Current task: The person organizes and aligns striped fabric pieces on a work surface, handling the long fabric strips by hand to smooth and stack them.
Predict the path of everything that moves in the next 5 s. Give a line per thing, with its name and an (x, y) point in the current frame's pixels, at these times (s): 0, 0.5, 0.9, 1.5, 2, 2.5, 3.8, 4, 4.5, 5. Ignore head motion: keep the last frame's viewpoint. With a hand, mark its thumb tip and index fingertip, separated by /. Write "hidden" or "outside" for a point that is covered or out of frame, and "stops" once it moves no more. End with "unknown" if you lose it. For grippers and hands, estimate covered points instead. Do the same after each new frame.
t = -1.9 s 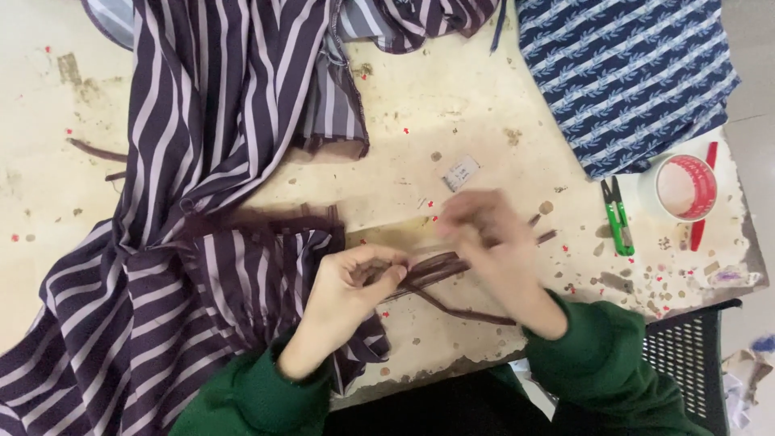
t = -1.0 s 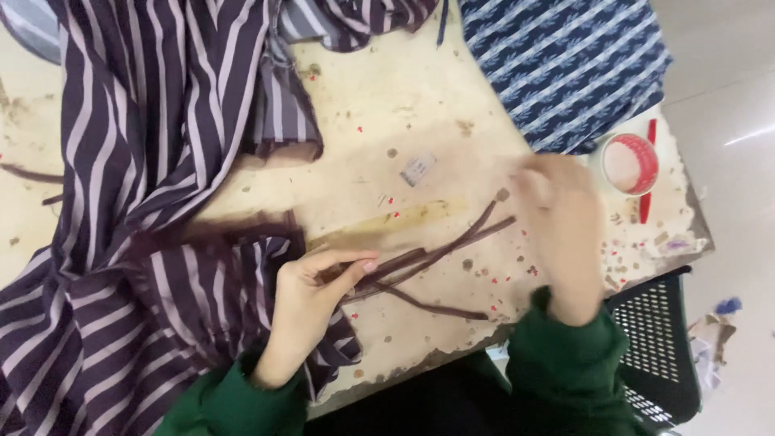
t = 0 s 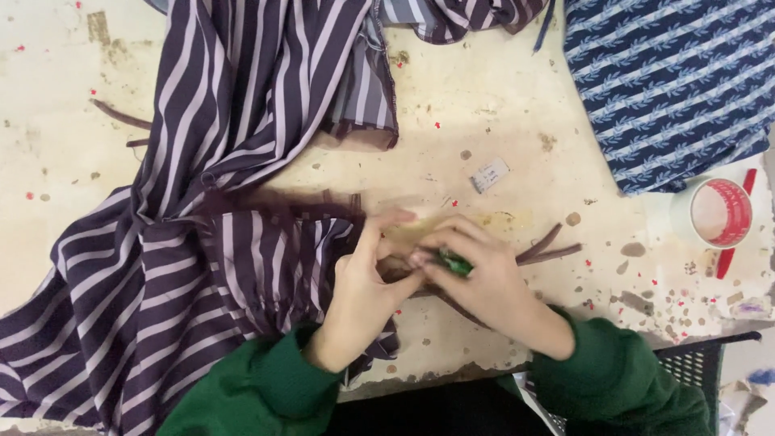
green thread snips: (448, 260) (472, 225) (464, 249) (468, 250) (462, 253) (471, 262) (465, 260) stops
left hand: (432, 278)/(415, 224) (429, 262)/(423, 250) (430, 259)/(426, 250) (424, 267)/(424, 258) (418, 253)/(419, 247) (423, 259)/(421, 248) (416, 253)/(416, 249) stops
right hand: (417, 264)/(416, 251) (433, 236)/(431, 238) (426, 242)/(429, 247) (431, 254)/(428, 252) (446, 243)/(439, 242) (439, 248)/(438, 253) stops

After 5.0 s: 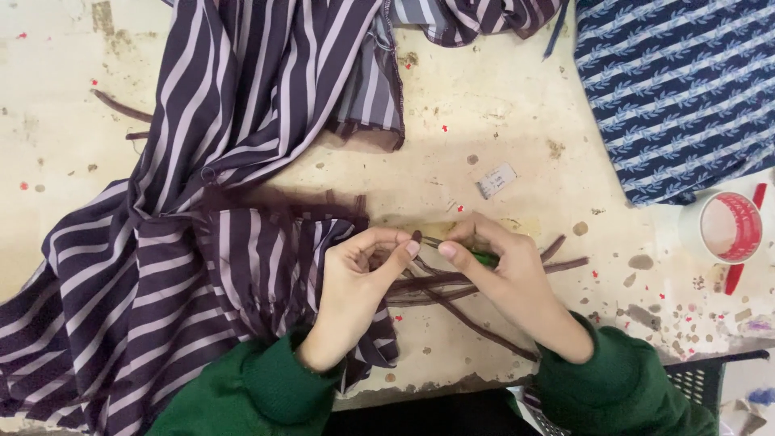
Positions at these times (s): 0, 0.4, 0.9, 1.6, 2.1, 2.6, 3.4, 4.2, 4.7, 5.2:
green thread snips: (470, 253) (470, 253) (467, 255) (469, 255) (467, 256) (529, 240) (485, 290) (514, 226) (475, 267) (481, 267)
bunch of maroon fabric strips: (438, 287) (438, 287) (439, 286) (439, 286) (435, 287) (452, 285) (446, 308) (453, 295) (442, 302) (445, 304)
left hand: (418, 245)/(420, 244) (420, 247)/(420, 243) (423, 250)/(422, 250) (419, 252)/(422, 251) (419, 254)/(419, 254) (425, 261)/(427, 259) (443, 302)/(444, 280) (431, 286)/(427, 275) (430, 292)/(410, 263) (435, 297)/(408, 266)
right hand: (442, 245)/(441, 246) (438, 242)/(440, 247) (436, 244)/(439, 248) (439, 245)/(442, 247) (434, 247)/(437, 246) (485, 249)/(479, 212) (450, 303)/(442, 294) (481, 222)/(477, 229) (432, 262)/(429, 259) (432, 270)/(433, 267)

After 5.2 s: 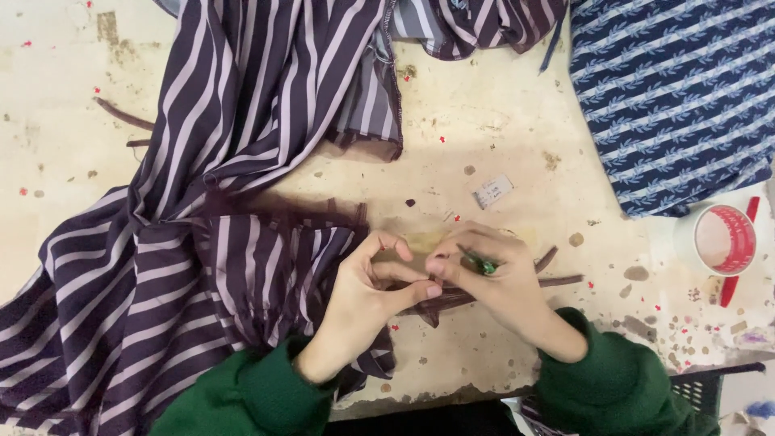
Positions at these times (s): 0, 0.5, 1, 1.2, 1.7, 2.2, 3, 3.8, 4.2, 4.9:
green thread snips: (480, 263) (485, 241) (483, 244) (480, 248) (472, 259) (469, 268) (467, 272) stops
left hand: (436, 291)/(410, 262) (440, 294)/(434, 271) (433, 285)/(429, 274) (434, 284)/(427, 273) (419, 270)/(419, 262) (425, 271)/(424, 263) (423, 273)/(425, 272) stops
right hand: (433, 265)/(434, 263) (453, 238)/(454, 252) (450, 243)/(450, 246) (445, 253)/(443, 250) (449, 255)/(454, 253) (437, 262)/(443, 265) (434, 268)/(440, 265) (435, 268)/(441, 268) (430, 270)/(436, 269) (429, 270)/(436, 266)

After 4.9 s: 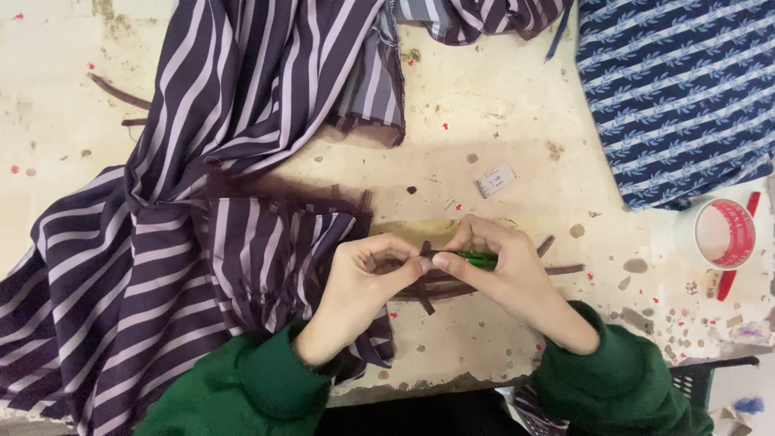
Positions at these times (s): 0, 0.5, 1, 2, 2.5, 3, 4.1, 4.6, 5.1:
green thread snips: (471, 258) (471, 258) (469, 259) (617, 201) (650, 237) stops
bunch of maroon fabric strips: (443, 286) (440, 286) (440, 287) (472, 271) (451, 271) (476, 263) (499, 250) (480, 289) (494, 277)
purple striped garment: (201, 202) (201, 202) (201, 202) (201, 202) (201, 202) (191, 215) (202, 207) (264, 180) (280, 159)
left hand: (427, 263)/(426, 262) (426, 264)/(426, 260) (423, 265)/(426, 264) (456, 318)/(470, 245) (403, 304)/(413, 256) (381, 301)/(372, 257) (380, 299)/(377, 276) (383, 297)/(376, 292) (373, 299)/(368, 292)
right hand: (433, 259)/(440, 255) (433, 259)/(440, 255) (430, 260)/(436, 254) (597, 203)/(606, 193) (447, 296)/(467, 235) (583, 285)/(589, 242) (396, 300)/(399, 274) (548, 292)/(533, 276) (659, 266)/(645, 255)

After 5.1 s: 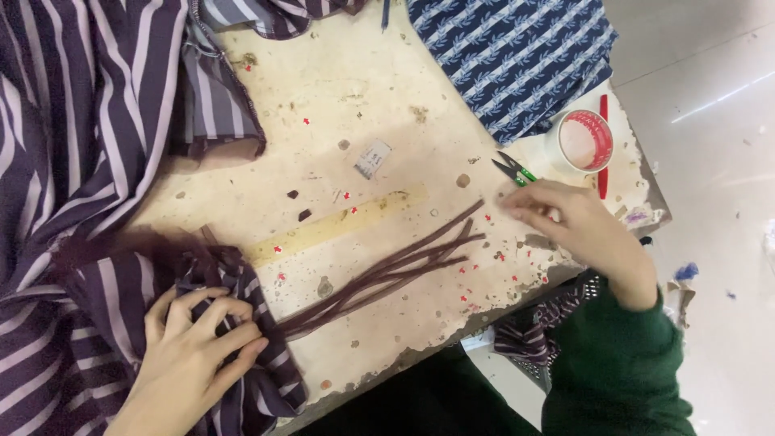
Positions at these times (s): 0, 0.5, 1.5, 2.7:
bunch of maroon fabric strips: (381, 276) (378, 274) (355, 279) (378, 270)
purple striped garment: (67, 254) (79, 248) (10, 308) (51, 276)
left hand: (261, 347)/(256, 342) (257, 348)/(254, 322) (206, 355)/(221, 331) (252, 349)/(244, 352)
right hand: (512, 217)/(503, 209) (397, 289)/(394, 230) (453, 230)/(446, 230) (469, 228)/(463, 218)

